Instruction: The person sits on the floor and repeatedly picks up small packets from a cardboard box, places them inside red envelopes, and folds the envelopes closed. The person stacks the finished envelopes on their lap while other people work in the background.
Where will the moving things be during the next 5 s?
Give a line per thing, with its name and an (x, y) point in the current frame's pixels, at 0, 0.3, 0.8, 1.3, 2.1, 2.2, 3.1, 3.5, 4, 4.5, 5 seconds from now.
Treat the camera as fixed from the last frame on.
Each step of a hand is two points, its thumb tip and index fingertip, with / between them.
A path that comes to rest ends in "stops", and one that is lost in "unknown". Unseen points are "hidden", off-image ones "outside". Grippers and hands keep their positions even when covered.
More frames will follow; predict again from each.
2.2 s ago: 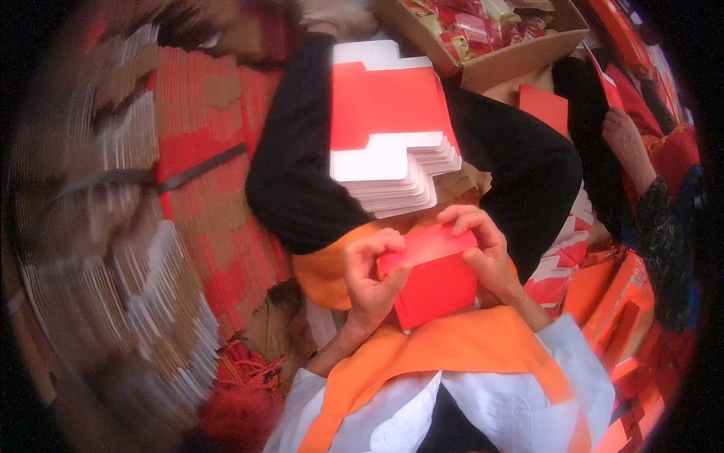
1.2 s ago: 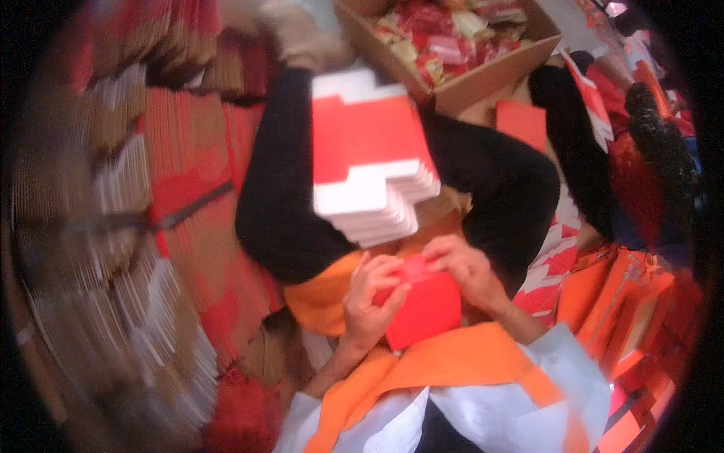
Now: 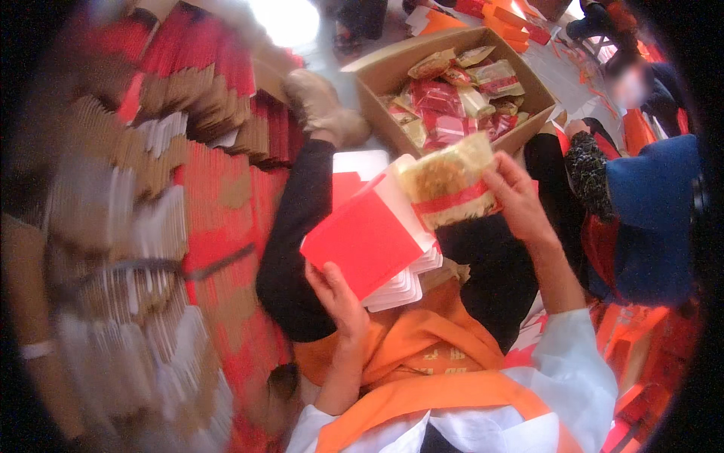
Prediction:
red cardboard envelope box: (364, 241) (396, 256) (405, 288) (420, 375) (415, 371) (415, 372) (414, 373) (416, 373) (413, 376) (450, 329) (497, 195)
yellow snack packet: (448, 181) (438, 214) (410, 245) (416, 351) hidden hidden hidden hidden hidden hidden hidden
left hand: (325, 265)/(315, 251) (349, 273)/(342, 256) (369, 316)/(368, 294) (389, 357)/(392, 347) (393, 349)/(391, 340) (393, 349)/(392, 341) (390, 353)/(392, 344) (394, 353)/(394, 347) (393, 356)/(390, 355) (394, 321)/(402, 304) (370, 227)/(332, 203)
right hand: (485, 169)/(477, 167) (446, 225)/(438, 223) (438, 297)/(434, 262) (438, 356)/(441, 349) (436, 339)/(434, 332) (437, 338)/(432, 335) (433, 335)/(426, 335) (431, 339)/(422, 338) (428, 345)/(415, 343) (503, 313)/(490, 287) (554, 197)/(562, 183)

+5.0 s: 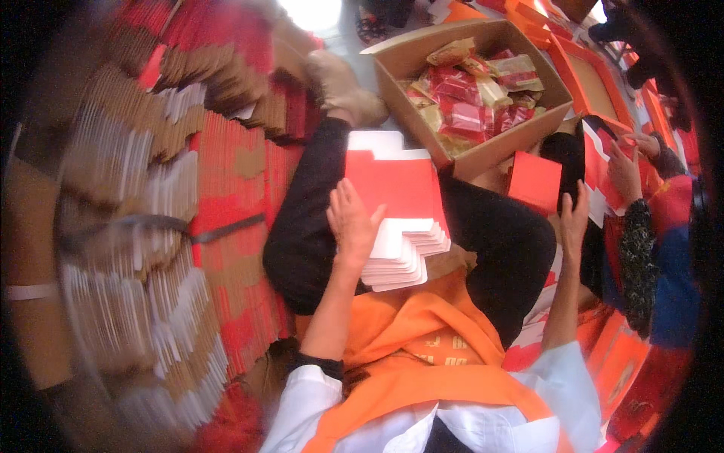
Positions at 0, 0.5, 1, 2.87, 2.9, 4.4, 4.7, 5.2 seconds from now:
red cardboard envelope box: (394, 189) (392, 185) (391, 184) (416, 343) (417, 342) (417, 354) (388, 283) (344, 236)
left hand: (379, 207)/(343, 180) (374, 201)/(341, 178) (358, 182)/(362, 182) (390, 326)/(379, 316) (392, 328)/(380, 318) (430, 340)/(418, 318) (354, 277)/(341, 253) (303, 254)/(298, 239)
right hand: (566, 193)/(575, 180) (407, 238)/(407, 213) (418, 240)/(411, 222) (441, 310)/(450, 269) (441, 311)/(447, 274) (441, 336)/(430, 331) (484, 157)/(477, 145) (461, 133)/(442, 92)

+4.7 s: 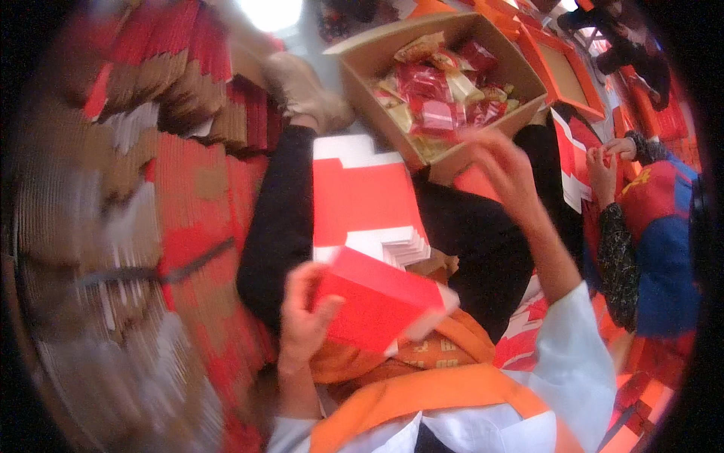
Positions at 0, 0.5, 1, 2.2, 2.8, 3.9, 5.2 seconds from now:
red cardboard envelope box: (376, 301) (321, 252) (353, 234) (412, 376) (411, 369) (417, 368) (505, 173)
red snack packet: (439, 117) (436, 117) (412, 149) (410, 347) hidden hidden hidden
left hand: (339, 299)/(322, 272) (283, 275)/(275, 259) (325, 265)/(300, 248) (382, 356)/(385, 348) (394, 352)/(387, 341) (391, 353)/(390, 348) (440, 220)/(434, 199)
right hand: (471, 162)/(461, 149) (439, 130)/(418, 89) (420, 144)/(420, 117) (435, 351)/(445, 344) (432, 343)/(439, 324) (437, 352)/(431, 342) (533, 186)/(525, 181)

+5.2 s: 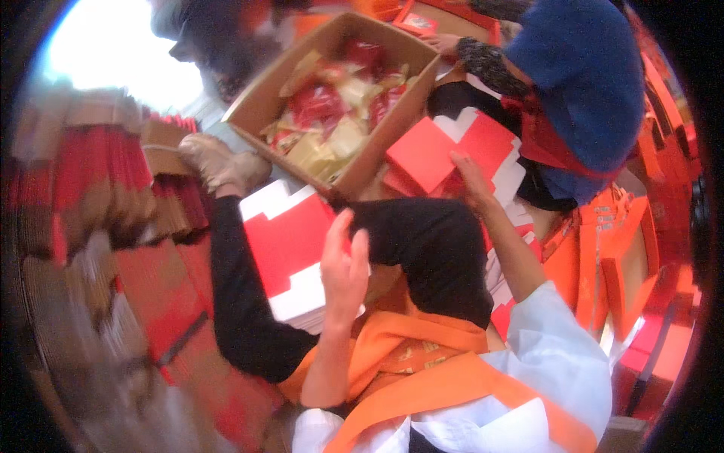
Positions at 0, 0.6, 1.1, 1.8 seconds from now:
red cardboard envelope box: (409, 181) (427, 174) hidden hidden
red cardboard envelope box: (425, 154) (429, 139) (403, 157) (403, 157)
left hand: (359, 234)/(348, 216) (411, 177)/(410, 157) (286, 263)/(258, 252) (277, 249)/(251, 244)
right hand: (456, 153)/(449, 151) (460, 145)/(455, 146) (465, 197)/(463, 183) (324, 283)/(312, 255)

